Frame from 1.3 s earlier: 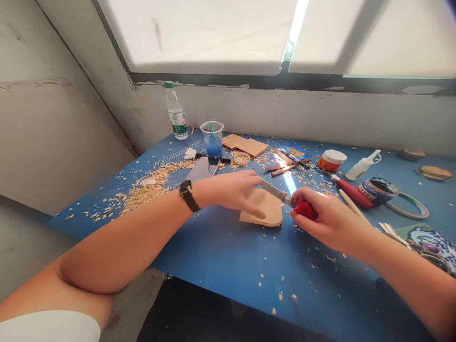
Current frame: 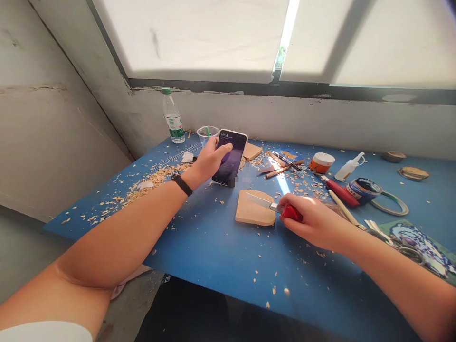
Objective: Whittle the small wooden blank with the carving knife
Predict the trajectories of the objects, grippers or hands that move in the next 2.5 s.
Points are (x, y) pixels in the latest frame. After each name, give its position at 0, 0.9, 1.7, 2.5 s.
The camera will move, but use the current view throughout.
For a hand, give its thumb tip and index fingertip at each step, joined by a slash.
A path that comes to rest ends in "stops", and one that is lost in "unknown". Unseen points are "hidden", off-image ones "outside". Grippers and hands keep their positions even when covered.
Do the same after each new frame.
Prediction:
smartphone: (229, 158) (232, 164) (240, 164) (233, 164)
left hand: (233, 149)/(227, 144) (244, 169)/(232, 147) (237, 181)/(241, 147) (235, 162)/(234, 147)

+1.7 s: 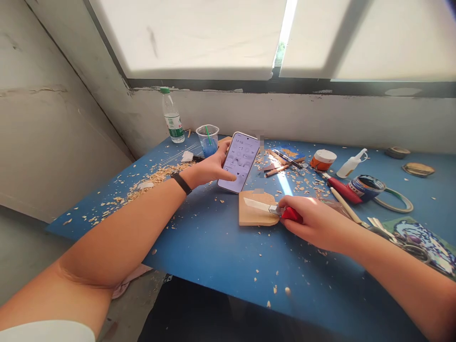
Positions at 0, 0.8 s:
left hand: (237, 180)/(241, 145) (235, 161)/(233, 146)

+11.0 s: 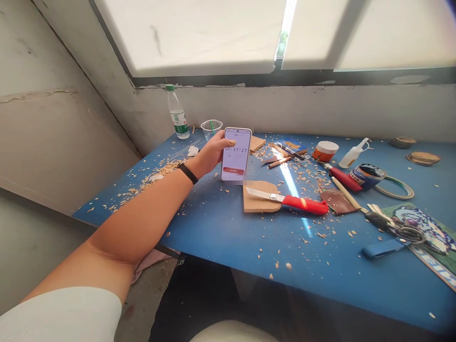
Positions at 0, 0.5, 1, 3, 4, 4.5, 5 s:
red-handled carving knife: (285, 200) (285, 200) (285, 200) (276, 198) (276, 198) (271, 193) (238, 190)

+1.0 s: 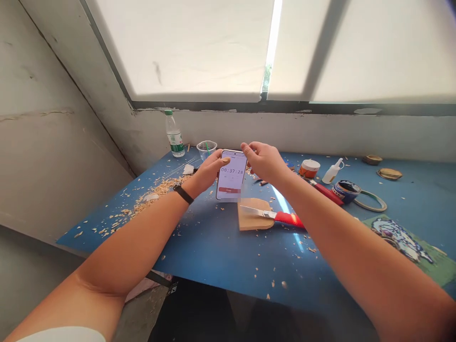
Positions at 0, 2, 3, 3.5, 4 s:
red-handled carving knife: (277, 217) (270, 214) (270, 215) (265, 211) (234, 209)
right hand: (242, 147)/(247, 157) (280, 220)/(281, 218) (280, 220)/(281, 218) (273, 217)/(273, 214) (239, 214)/(238, 212)

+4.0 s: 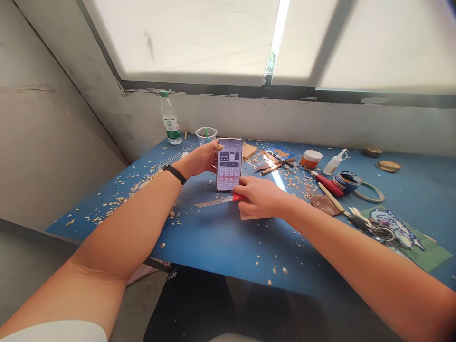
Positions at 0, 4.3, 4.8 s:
red-handled carving knife: (234, 198) (262, 192) (263, 193)
right hand: (239, 203)/(238, 201) (268, 201)/(270, 197) (268, 203)/(271, 198)

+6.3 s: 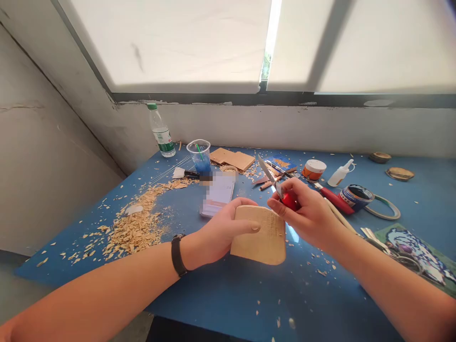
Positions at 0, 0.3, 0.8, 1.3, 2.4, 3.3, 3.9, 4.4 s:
small rounded wooden blank: (259, 235) (253, 226) (248, 221) (247, 218) hidden (251, 236) (249, 234) (252, 238)
red-handled carving knife: (282, 193) (275, 196) (271, 201) (272, 204) (265, 229) (273, 228) (269, 232) (275, 229)
left hand: (265, 224)/(256, 209) (257, 216)/(249, 202) (248, 201)/(240, 197) (252, 207)/(235, 192) unknown
right hand: (267, 201)/(277, 200) (268, 201)/(274, 205) (270, 209)/(262, 203) (267, 211)/(268, 215) (263, 233)/(263, 231) (275, 226)/(284, 236) (270, 234)/(281, 243) (268, 232)/(291, 237)

